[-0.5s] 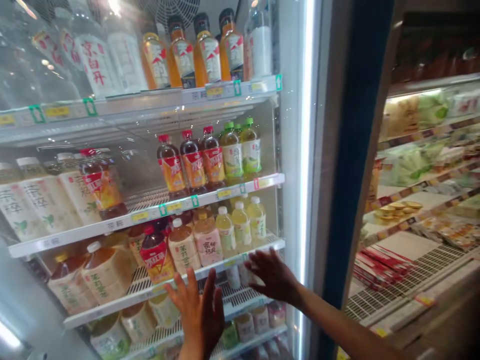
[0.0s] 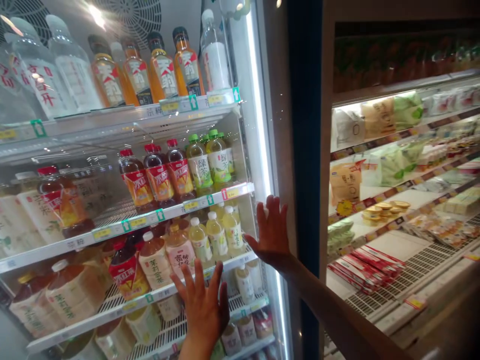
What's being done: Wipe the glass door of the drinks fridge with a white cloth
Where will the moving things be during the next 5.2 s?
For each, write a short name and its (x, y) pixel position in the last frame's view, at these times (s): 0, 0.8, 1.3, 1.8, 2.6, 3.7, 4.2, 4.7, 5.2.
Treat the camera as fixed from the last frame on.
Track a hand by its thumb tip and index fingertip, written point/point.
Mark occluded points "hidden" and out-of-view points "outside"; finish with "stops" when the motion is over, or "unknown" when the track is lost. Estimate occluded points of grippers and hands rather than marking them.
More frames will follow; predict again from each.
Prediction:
white cloth: hidden (174, 223) (61, 220) outside (96, 155) (79, 144) outside outside (35, 181)
left hand: (217, 281)/(218, 266) (134, 292)/(115, 279) (20, 276)/outside outside unknown
right hand: (243, 244)/(259, 217) (156, 259)/(153, 223) (42, 279)/(13, 234) outside (108, 200)/(65, 150) (101, 183)/(42, 119) outside outside (50, 228)/(4, 181)

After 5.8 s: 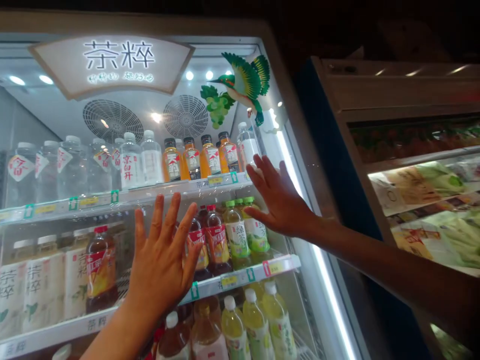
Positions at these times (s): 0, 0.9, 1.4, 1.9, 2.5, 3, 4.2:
left hand: (198, 242)/(197, 206) outside unknown
right hand: (239, 223)/(243, 176) outside outside outside outside outside outside

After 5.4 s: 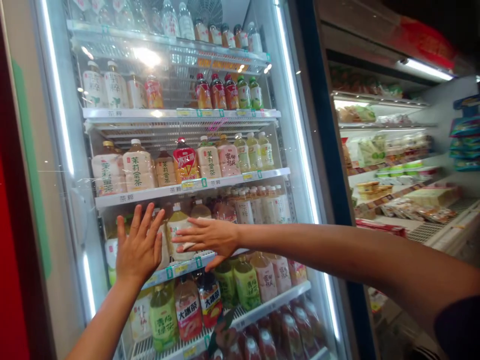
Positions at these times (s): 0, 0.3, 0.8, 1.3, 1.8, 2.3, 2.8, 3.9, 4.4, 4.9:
white cloth: (187, 236) (180, 212) (213, 191) hidden hidden hidden hidden hidden hidden hidden
right hand: (200, 262)/(175, 237) (186, 239)/(169, 209) (215, 211)/(205, 193) (243, 225)/(235, 197) (241, 227)/(245, 199) (243, 238)/(248, 210) (243, 249)/(249, 219) (243, 249)/(244, 224) stops

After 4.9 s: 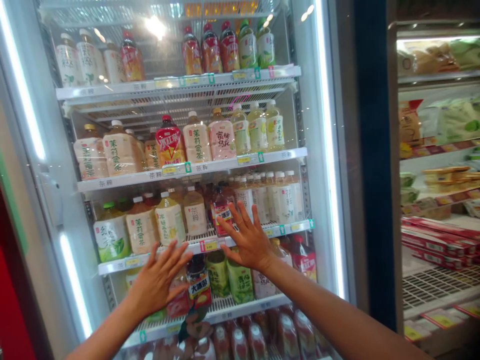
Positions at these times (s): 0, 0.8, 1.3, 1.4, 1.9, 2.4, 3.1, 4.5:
left hand: (190, 278)/(190, 244) (206, 261)/(201, 225) (206, 273)/(205, 235) (203, 307)/(212, 268) (199, 293)/(202, 256) (198, 296)/(206, 259) (181, 233)/(178, 201) (198, 270)/(204, 235)

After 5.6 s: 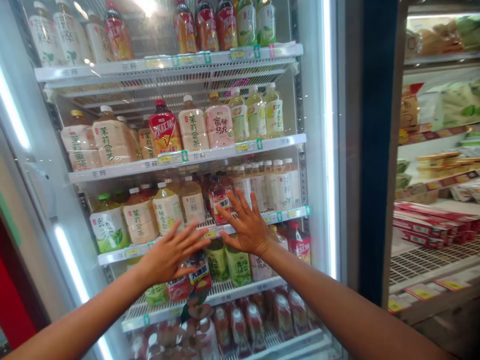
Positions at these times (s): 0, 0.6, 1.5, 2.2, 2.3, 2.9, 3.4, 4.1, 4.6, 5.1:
left hand: (197, 267)/(208, 235) (172, 247)/(168, 215) (175, 250)/(167, 216) (256, 215)/(252, 178) (261, 242)/(265, 207) (259, 260)/(272, 229) (240, 263)/(257, 235) (235, 193)/(234, 156) (205, 196)/(199, 158) (173, 202)/(157, 165)
right hand: (220, 231)/(217, 206) (221, 231)/(217, 206) (221, 232)/(216, 208) (275, 197)/(284, 173) stops

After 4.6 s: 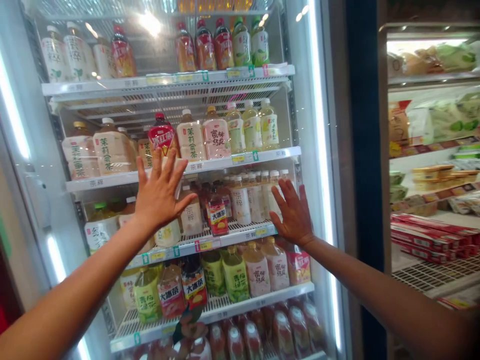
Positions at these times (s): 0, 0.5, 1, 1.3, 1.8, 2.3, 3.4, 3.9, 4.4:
white cloth: hidden hidden hidden hidden (153, 285) hidden hidden (287, 257) (248, 229)
left hand: (201, 207)/(195, 170) (168, 212)/(154, 176) (150, 210)/(131, 173) (164, 293)/(166, 256) (179, 311)/(180, 276) (221, 291)/(228, 272) (235, 286)/(255, 266) (208, 272)/(209, 247) (206, 275)/(210, 253)

